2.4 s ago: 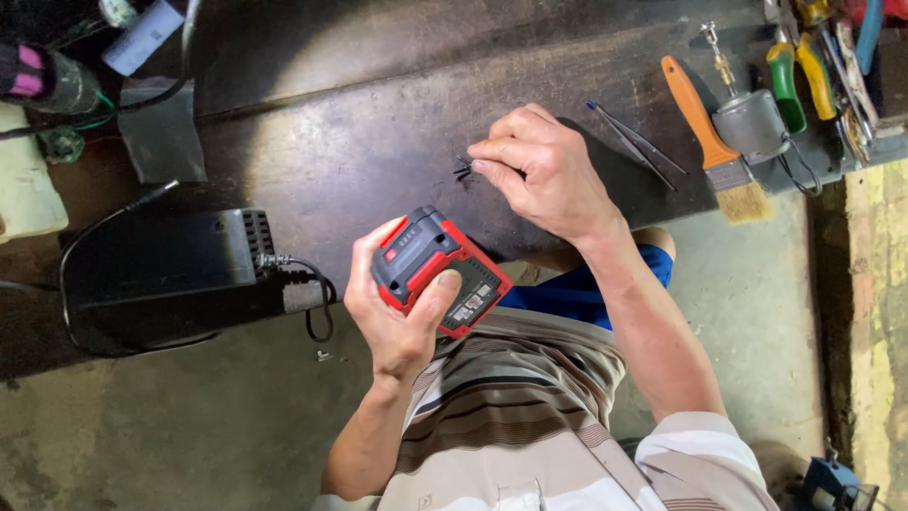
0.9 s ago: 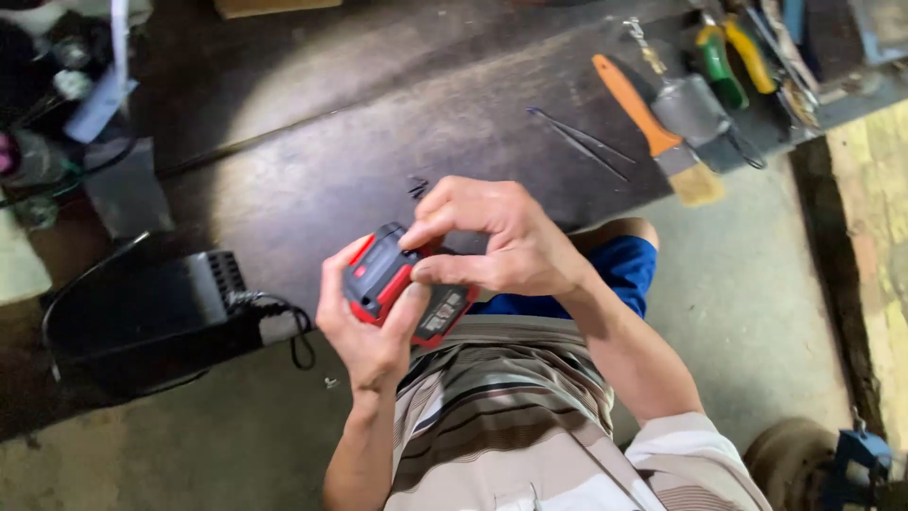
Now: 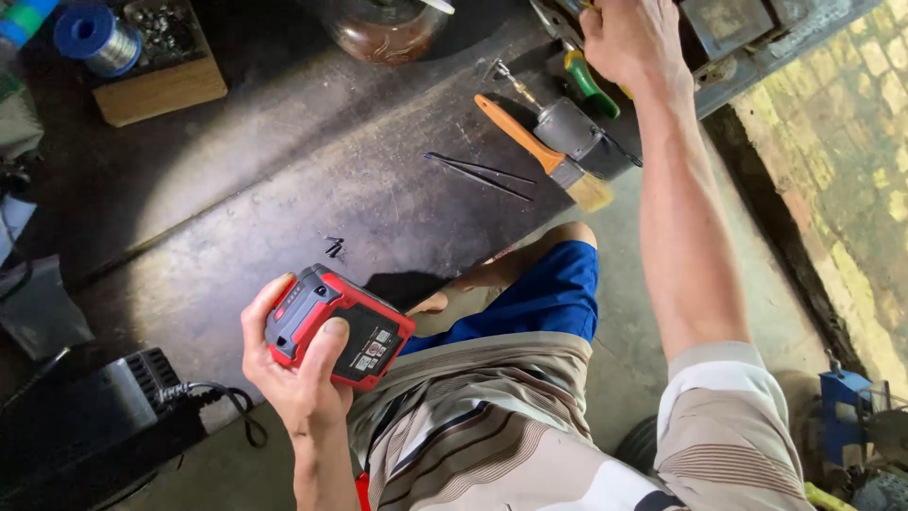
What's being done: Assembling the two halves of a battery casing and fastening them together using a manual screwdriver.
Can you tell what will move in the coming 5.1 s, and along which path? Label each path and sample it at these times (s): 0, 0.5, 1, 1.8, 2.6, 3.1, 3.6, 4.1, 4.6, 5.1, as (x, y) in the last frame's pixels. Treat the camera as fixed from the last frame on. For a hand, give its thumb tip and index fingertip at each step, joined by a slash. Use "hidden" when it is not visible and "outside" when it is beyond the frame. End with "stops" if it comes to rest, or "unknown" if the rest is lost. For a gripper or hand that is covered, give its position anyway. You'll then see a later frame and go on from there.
red and grey battery pack: (338, 329) (336, 319) (330, 323) (325, 323) (328, 325) (319, 327) (274, 332) (280, 326) stops
yellow-handled screwdriver: hidden hidden (569, 295) (451, 340) (462, 343) (466, 367) (487, 319) (492, 312) (472, 323) (484, 321)
small black screw: (321, 291) (331, 276) (323, 280) (319, 281) (321, 281) hidden hidden hidden hidden hidden
left hand: (336, 322)/(290, 280) (344, 308)/(287, 272) (337, 312)/(287, 282) (333, 315)/(281, 284) (334, 314)/(281, 283) (336, 320)/(270, 295) (318, 327)/(222, 324) (316, 325)/(227, 315) stops
right hand: (589, 11)/outside (634, 37)/(648, 20) (606, 339)/(619, 273) (531, 392)/(519, 347) (546, 463)/(552, 359) (550, 432)/(545, 417) (565, 363)/(559, 328) (586, 348)/(588, 301) (546, 394)/(574, 320) (562, 346)/(577, 327)

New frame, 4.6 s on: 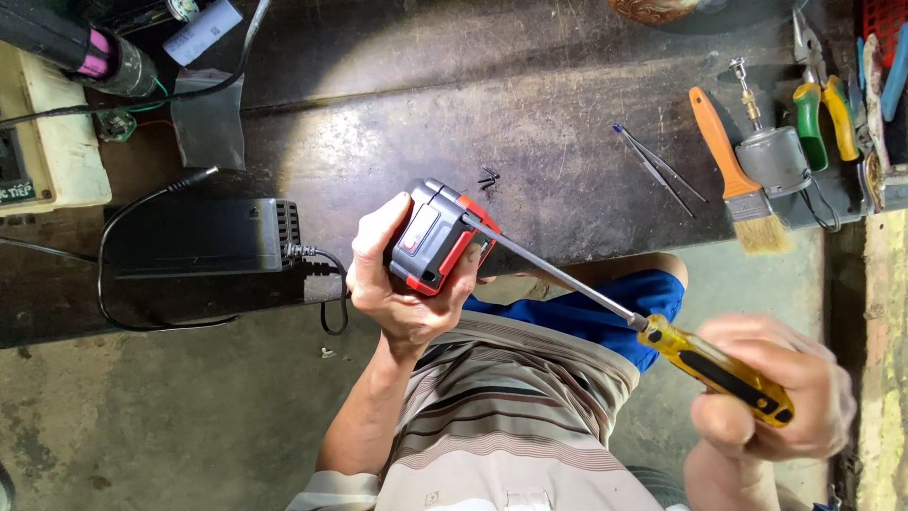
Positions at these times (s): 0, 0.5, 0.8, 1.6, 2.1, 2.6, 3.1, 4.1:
red and grey battery pack: (441, 237) (439, 234) (438, 233) (442, 233) (449, 240) (450, 240) (453, 248) (468, 257)
yellow-handled screwdriver: (629, 317) (630, 319) (628, 315) (630, 316) (627, 320) (628, 316) (614, 324) (583, 333)
left hand: (469, 254)/(400, 205) (466, 249)/(399, 203) (467, 247)/(399, 202) (472, 248)/(402, 203) (472, 250)/(409, 209) (474, 250)/(410, 210) (482, 254)/(421, 221) (483, 262)/(450, 205)
right hand: (707, 419)/(746, 359) (711, 378)/(748, 368) (717, 398)/(741, 351) (711, 397)/(756, 376) (701, 385)/(746, 361) (693, 387)/(719, 359) (650, 374)/(702, 352) (625, 366)/(619, 374)

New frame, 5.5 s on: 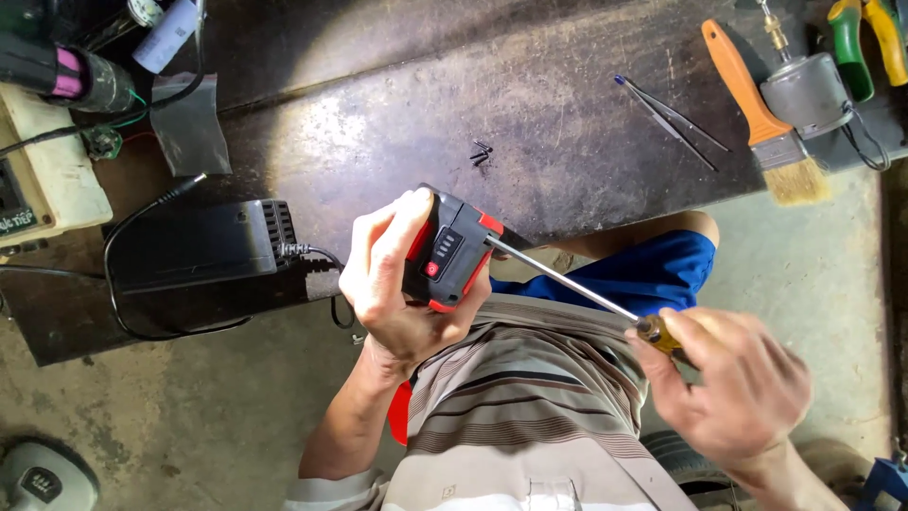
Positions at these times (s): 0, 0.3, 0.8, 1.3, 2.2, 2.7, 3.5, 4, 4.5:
red and grey battery pack: (451, 247) (452, 247) (453, 246) (452, 245) (450, 246) (452, 244) (456, 247) (455, 247) (389, 275)
yellow-handled screwdriver: (610, 307) (603, 318) (601, 309) (603, 306) (602, 310) (602, 305) (619, 309) (622, 298) (616, 198)
left hand: (474, 254)/(420, 206) (473, 253)/(422, 204) (475, 251)/(423, 206) (474, 249)/(418, 202) (476, 245)/(423, 203) (478, 248)/(423, 202) (483, 247)/(423, 200) (484, 247)/(419, 203) (401, 281)/(338, 226)
right hand: (629, 342)/(671, 319) (642, 356)/(624, 347) (631, 353)/(638, 337) (623, 339)/(672, 324) (640, 352)/(630, 346) (636, 351)/(648, 330) (636, 342)/(657, 321) (624, 325)/(653, 307) (613, 217)/(641, 202)

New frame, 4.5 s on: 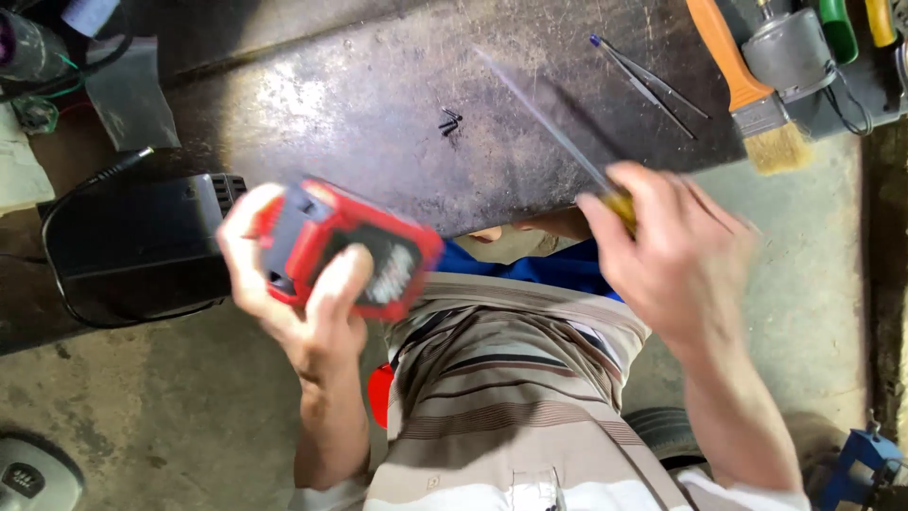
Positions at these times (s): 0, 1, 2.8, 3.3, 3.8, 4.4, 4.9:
red and grey battery pack: (349, 251) (428, 285) (451, 271) (449, 266) (446, 268) (453, 279) (354, 182)
yellow-handled screwdriver: (582, 160) (525, 81) stops
small black screw: hidden (439, 115) (421, 239) (416, 233) (418, 238) (413, 262) (326, 216)
left hand: (361, 256)/(292, 199) (427, 299)/(392, 229) (460, 275)/(418, 194) (452, 270)/(416, 191) (455, 275)/(416, 197) (457, 294)/(420, 215) (381, 210)/(283, 152)
right hand: (589, 190)/(617, 173) (453, 112)/(430, 89) (530, 106)/(538, 55) outside outside outside (657, 492)/(527, 440)

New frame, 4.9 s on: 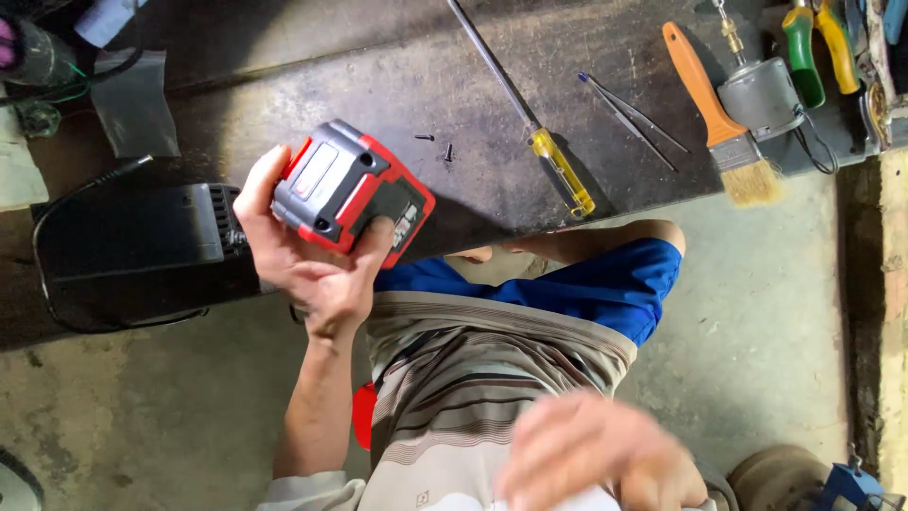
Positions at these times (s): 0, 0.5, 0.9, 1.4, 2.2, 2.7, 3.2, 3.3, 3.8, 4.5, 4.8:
red and grey battery pack: (352, 193) (345, 158) (343, 161) (338, 160) (350, 161) (351, 158) (355, 162) stops
yellow-handled screwdriver: (516, 102) (529, 113) (498, 294) (501, 289) (514, 294) (516, 272) (519, 270) (514, 278) (527, 280) stops
small black screw: (322, 224) (351, 210) (350, 213) (346, 212) hidden hidden hidden hidden hidden hidden hidden
left hand: (377, 221)/(284, 161) (384, 190)/(294, 139) (384, 187)/(283, 125) (381, 184)/(284, 125) (390, 183)/(295, 127) (386, 184)/(293, 129) (391, 185)/(297, 132) (392, 185)/(298, 133) (395, 183)/(303, 137) stops
right hand: (640, 497)/(514, 450) (557, 177)/(576, 153) (554, 339)/(560, 301) (569, 344)/(579, 308) (572, 343)/(602, 291) (623, 326)/(641, 300) (591, 317)/(601, 287) (575, 327)/(591, 310) (548, 313)/(598, 285) (553, 302)/(582, 280) (555, 341)/(572, 266)

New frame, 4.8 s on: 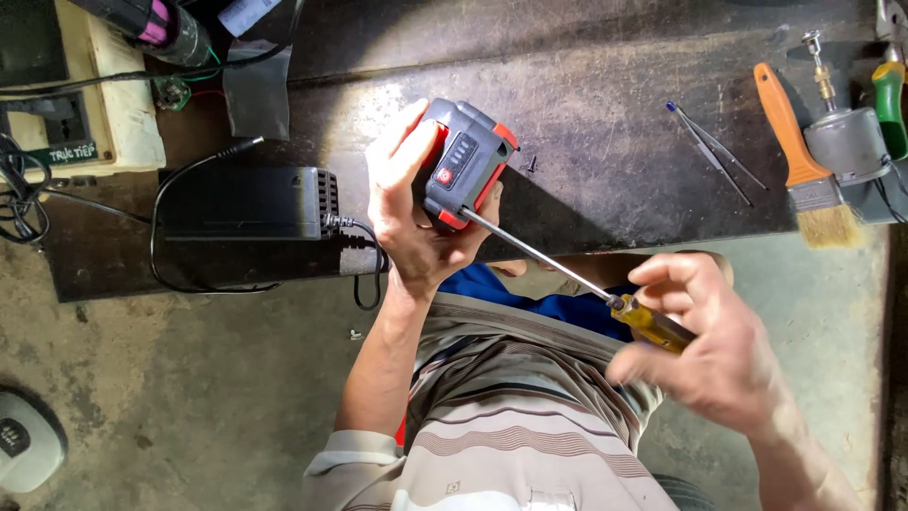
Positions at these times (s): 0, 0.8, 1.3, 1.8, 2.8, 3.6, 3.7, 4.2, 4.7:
left hand: (494, 182)/(428, 132) (497, 181)/(430, 133) (498, 179)/(428, 131) (493, 181)/(427, 136) (497, 183)/(436, 137) (501, 176)/(435, 131) (495, 172)/(435, 133) (505, 166)/(443, 102) (506, 168)/(444, 105)
right hand: (618, 353)/(640, 283) (613, 309)/(650, 282) (624, 310)/(657, 283) (608, 322)/(643, 285) (634, 297)/(641, 289) (623, 313)/(616, 294) (621, 314)/(614, 281) (614, 312)/(639, 282) (609, 327)/(637, 289)

